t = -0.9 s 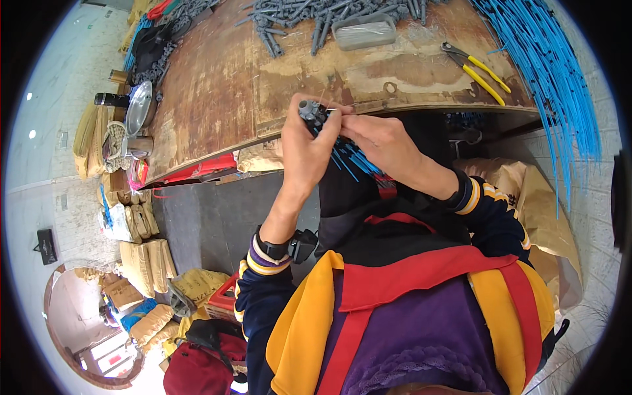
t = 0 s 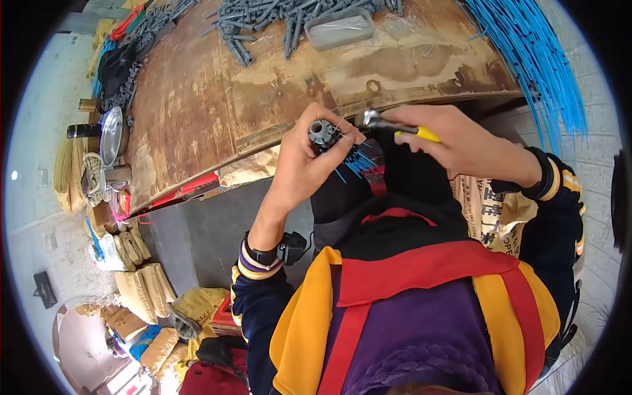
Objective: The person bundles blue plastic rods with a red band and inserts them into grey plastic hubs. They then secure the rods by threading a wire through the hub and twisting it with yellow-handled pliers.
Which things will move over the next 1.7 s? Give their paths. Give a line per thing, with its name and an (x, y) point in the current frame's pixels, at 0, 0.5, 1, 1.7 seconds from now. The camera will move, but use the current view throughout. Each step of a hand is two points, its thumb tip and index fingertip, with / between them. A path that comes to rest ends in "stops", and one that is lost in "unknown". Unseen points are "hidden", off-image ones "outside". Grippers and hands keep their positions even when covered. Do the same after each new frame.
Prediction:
grey hub with bundled blue rods: (326, 138) (326, 151) (317, 135) (317, 123)
yellow-handled pliers: (415, 130) (387, 150) (366, 125) (379, 133)
left hand: (349, 138)/(344, 130) (347, 152)/(334, 142) (342, 141)/(336, 124) (338, 128)/(332, 102)
right hand: (409, 139)/(390, 120) (397, 152)/(374, 128) (382, 124)/(368, 91) (408, 170)/(390, 152)

